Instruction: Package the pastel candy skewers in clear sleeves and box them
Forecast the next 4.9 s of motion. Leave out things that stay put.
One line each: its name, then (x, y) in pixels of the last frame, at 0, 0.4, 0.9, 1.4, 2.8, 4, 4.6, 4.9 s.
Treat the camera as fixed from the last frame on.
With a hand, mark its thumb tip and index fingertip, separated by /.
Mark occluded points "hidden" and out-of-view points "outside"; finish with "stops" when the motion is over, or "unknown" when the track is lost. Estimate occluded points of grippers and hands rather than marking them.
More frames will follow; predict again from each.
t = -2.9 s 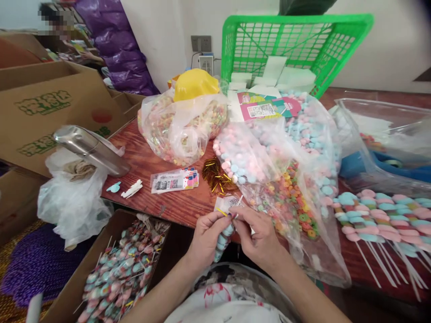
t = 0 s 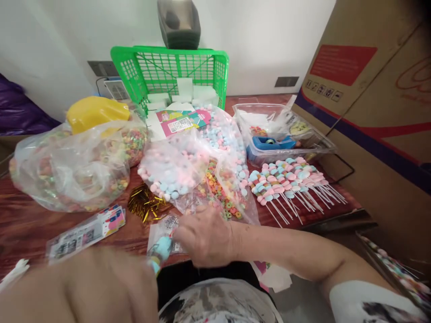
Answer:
wrapped pastel candy skewer: (160, 251) (178, 239) (119, 306) hidden hidden hidden hidden hidden
pastel candy skewer: hidden hidden hidden hidden (218, 226) (229, 232) (219, 235) (227, 235)
clear printed candy sleeve: (165, 233) (165, 233) (165, 233) (165, 233) (173, 235) (171, 237) stops
right hand: (177, 240)/(184, 245) (169, 263)/(176, 267) (129, 298)/(133, 306) (267, 207)/(265, 203) (246, 223)/(239, 222) (249, 222)/(243, 227) (232, 233)/(228, 239) (252, 229)/(245, 233)

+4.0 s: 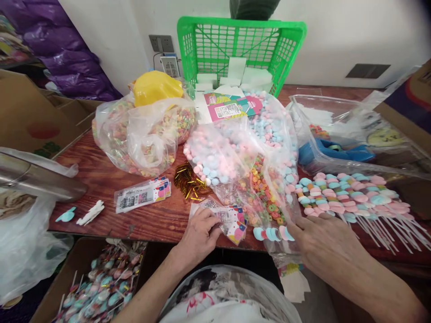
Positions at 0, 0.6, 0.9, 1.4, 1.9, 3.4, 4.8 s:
pastel candy skewer: (275, 233) (266, 233) (272, 236) (276, 238) (278, 239) (260, 242) (246, 222)
left hand: (218, 226)/(222, 226) (223, 231)/(231, 225) (225, 232)/(229, 235) (228, 233)/(228, 238) (221, 239)/(231, 241) (223, 227)/(221, 232) (230, 227)/(229, 237)
right hand: (304, 232)/(295, 234) (283, 237)/(278, 242) (307, 241)/(297, 242) (315, 246)/(302, 248) (318, 248)/(306, 253) (294, 255)/(288, 254) (272, 242)/(267, 247)

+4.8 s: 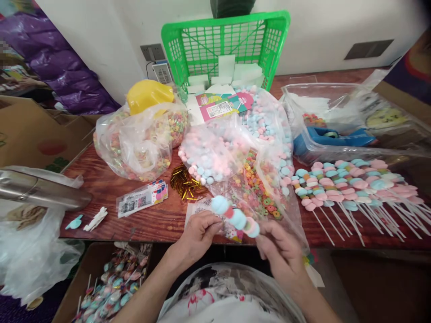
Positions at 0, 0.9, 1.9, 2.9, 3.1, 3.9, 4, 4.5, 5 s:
pastel candy skewer: (237, 218) (256, 230) (262, 243) (252, 243) (254, 247) (239, 246) (242, 247) (232, 253) (232, 252)
clear printed candy sleeve: (217, 223) (216, 224) (219, 234) (227, 243) (229, 245) (229, 253) (229, 259) (226, 258) (226, 262)
left hand: (223, 224)/(224, 234) (222, 233)/(218, 237) (229, 237)/(227, 243) (244, 260)/(241, 238) (245, 264)/(243, 244) (227, 267)/(237, 254) (233, 276)/(241, 257) (239, 278)/(241, 234) (238, 283)/(234, 261)
right hand: (263, 237)/(258, 242) (284, 245)/(283, 247) (299, 250)/(292, 257) (285, 248)/(276, 252) (290, 249)/(279, 252) (271, 235)/(263, 244) (267, 234)/(261, 241) (246, 239)/(251, 250) (249, 232)/(251, 243)

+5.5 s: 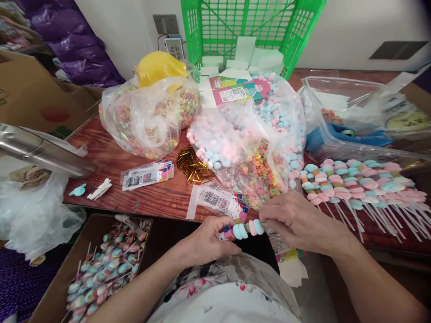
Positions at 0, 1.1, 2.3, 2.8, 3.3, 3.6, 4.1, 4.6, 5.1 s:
pastel candy skewer: (242, 231) (225, 228) (253, 181) (249, 178) (238, 181) (232, 183) (228, 180) (232, 176) (230, 180)
clear printed candy sleeve: (226, 234) (209, 228) (226, 140) (222, 157) (219, 158) (212, 158) stops
left hand: (240, 254)/(239, 242) (213, 229)/(211, 229) (237, 129)/(239, 144) (234, 138)/(227, 157) (225, 139)/(227, 157) (215, 139)/(221, 155) (220, 152)/(225, 163) (214, 164)/(227, 155) (237, 166)/(228, 173)
right hand: (263, 217)/(270, 229) (253, 227)/(248, 232) (264, 203)/(260, 200) (268, 196)/(264, 191) (258, 203)/(250, 197) (250, 200)/(243, 204) (240, 198)/(245, 213) (247, 193)/(241, 201) (242, 198)/(241, 214)

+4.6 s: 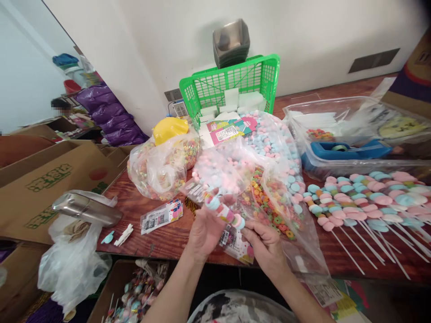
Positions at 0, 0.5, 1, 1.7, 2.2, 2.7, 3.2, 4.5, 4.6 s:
pastel candy skewer: (224, 213) (222, 217) (226, 215) (213, 220) (210, 216) (214, 219) (215, 219) (209, 208) (211, 205)
clear printed candy sleeve: (205, 198) (203, 199) (209, 205) (196, 208) (202, 208) (204, 210) (205, 211) (207, 205) (210, 203)
left hand: (202, 208)/(218, 195) (218, 208)/(219, 212) (223, 196)/(226, 210) (209, 202)/(210, 214) (217, 208)/(225, 216) (213, 203)/(216, 208) (199, 199)/(209, 215) (231, 213)/(235, 228) (233, 217)/(231, 233)
right hand: (243, 227)/(240, 236) (238, 234)/(242, 250) (248, 229)/(239, 228) (241, 237)/(234, 240) (233, 230)/(231, 239) (237, 231)/(234, 239) (243, 237)/(234, 241) (234, 235)/(228, 242) (239, 235)/(231, 236)

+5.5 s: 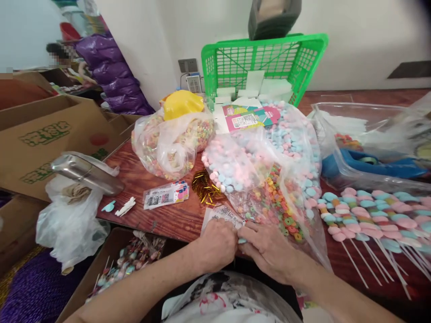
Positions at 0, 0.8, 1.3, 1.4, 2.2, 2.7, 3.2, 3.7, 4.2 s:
pastel candy skewer: (239, 238) (209, 218) (192, 195) (198, 195) (233, 202) (235, 203) (243, 209) (247, 209) (251, 217)
clear printed candy sleeve: (239, 238) (210, 218) (192, 192) (197, 192) (234, 200) (235, 201) (244, 207) (249, 207) (254, 215)
gold twist tie: hidden hidden (224, 202) (225, 203) (234, 229) (235, 229) (230, 226) (224, 223) (229, 223)
left hand: (232, 243)/(231, 247) (194, 230)/(191, 244) (192, 220)/(197, 224) (198, 219)/(203, 222) (229, 225)/(230, 234) (231, 225)/(232, 234) (237, 228)/(238, 238) (233, 229)/(239, 241) (234, 229)/(232, 248)
right hand: (247, 241)/(245, 247) (227, 201)/(226, 204) (233, 203)/(226, 204) (234, 203)/(227, 203) (237, 230)/(235, 227) (238, 236)/(235, 236) (241, 234)/(225, 224) (240, 234)/(229, 225) (238, 236)/(239, 237)

